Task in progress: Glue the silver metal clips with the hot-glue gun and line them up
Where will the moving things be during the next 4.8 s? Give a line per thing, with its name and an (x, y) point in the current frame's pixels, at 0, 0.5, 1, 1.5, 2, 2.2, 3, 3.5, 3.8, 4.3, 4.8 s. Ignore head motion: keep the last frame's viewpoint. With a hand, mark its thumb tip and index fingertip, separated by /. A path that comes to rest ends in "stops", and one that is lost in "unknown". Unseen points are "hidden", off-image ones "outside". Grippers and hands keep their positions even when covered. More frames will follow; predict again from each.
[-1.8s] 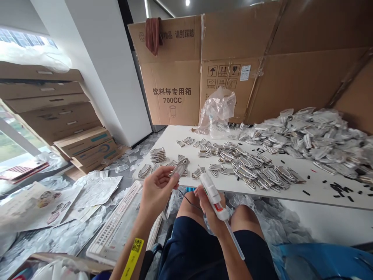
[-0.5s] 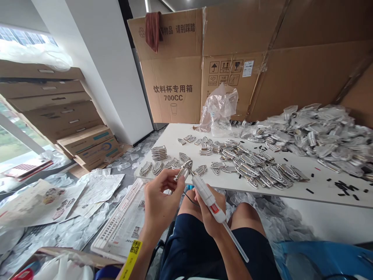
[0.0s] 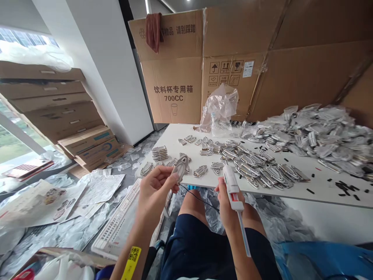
white hot-glue gun: (232, 187) (222, 195) (210, 203) (210, 202) (210, 202) (210, 202) (208, 200) (204, 199) (236, 193) (246, 189) (238, 186)
silver metal clip: (180, 169) (185, 175) (185, 173) (187, 175) (187, 175) (187, 175) (185, 174) (182, 174) (166, 174) (178, 183) (182, 185)
left hand: (180, 173)/(176, 174) (187, 173)/(184, 171) (188, 176)/(183, 166) (189, 177)/(185, 170) (189, 178)/(185, 170) (189, 179)/(185, 171) (187, 178)/(184, 171) (186, 178)/(183, 170) (171, 174)/(166, 167) (180, 180)/(178, 171) (184, 182)/(183, 174)

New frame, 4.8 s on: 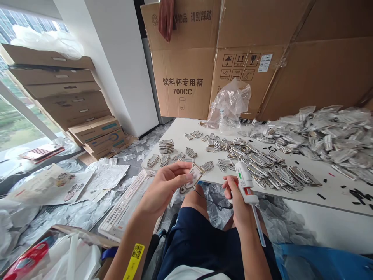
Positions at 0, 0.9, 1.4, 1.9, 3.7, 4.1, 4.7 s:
white hot-glue gun: (245, 183) (246, 181) (247, 180) (250, 181) (241, 188) (227, 193) (222, 196)
silver metal clip: (192, 177) (177, 166) (211, 157) hidden (209, 163) stops
silver metal clip: (224, 163) (224, 163) (224, 163) (224, 163) (207, 179) (193, 161) (197, 168)
left hand: (194, 174)/(193, 166) (188, 168)/(185, 159) (212, 161)/(207, 159) (219, 162)/(212, 157) (214, 179)/(209, 165) (198, 164)/(195, 161) (201, 172)/(199, 163)
right hand: (229, 175)/(224, 179) (231, 173)/(225, 177) (233, 172)/(227, 178) (236, 172)/(229, 179) (216, 181)/(215, 183) (211, 185)/(207, 193) (208, 188)/(208, 200)

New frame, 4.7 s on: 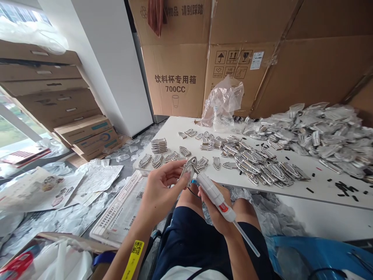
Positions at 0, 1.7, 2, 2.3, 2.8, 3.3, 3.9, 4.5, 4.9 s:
white hot-glue gun: (214, 196) hidden (236, 190) (226, 194) (214, 199) (215, 200) (215, 199) (214, 198) (206, 198)

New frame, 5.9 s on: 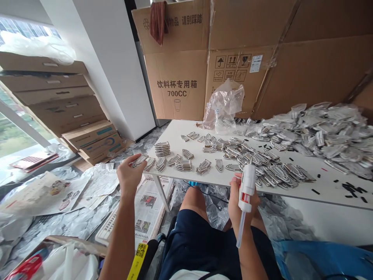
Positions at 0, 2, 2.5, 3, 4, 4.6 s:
white hot-glue gun: (247, 187) hidden (261, 186) (250, 181) (233, 191) (222, 199)
silver metal clip: (219, 165) (219, 165) (222, 169) (226, 177) (191, 163) (198, 166)
left hand: (146, 160)/(140, 155) (194, 178)/(198, 180) (228, 186)/(229, 177) (223, 191)/(230, 191) (197, 163)/(188, 164) (200, 168)/(194, 167)

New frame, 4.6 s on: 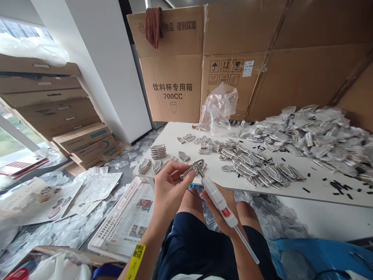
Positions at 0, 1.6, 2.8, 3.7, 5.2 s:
white hot-glue gun: (218, 201) (253, 190) (224, 198) (214, 201) (235, 189)
silver metal clip: (193, 169) (180, 161) (190, 169) (189, 172) (178, 169)
left hand: (196, 170)/(189, 170) (181, 162)/(175, 157) (191, 169)/(185, 168) (193, 173)/(187, 170) (183, 170)/(177, 169)
right hand: (204, 193)/(202, 198) (238, 177)/(234, 183) (209, 188)/(212, 198) (205, 192)/(210, 204) (226, 183)/(224, 188)

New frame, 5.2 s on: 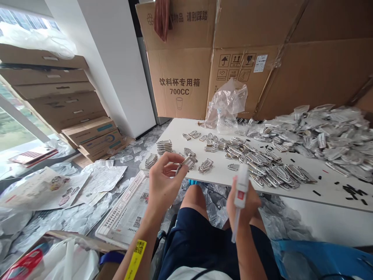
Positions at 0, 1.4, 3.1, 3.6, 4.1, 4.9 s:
white hot-glue gun: (242, 187) hidden (236, 189) (237, 188) (238, 190) (226, 195)
silver metal clip: (186, 163) hidden (210, 189) (210, 189) (209, 191) (203, 199)
left hand: (192, 165)/(185, 164) (201, 163)/(198, 169) unknown

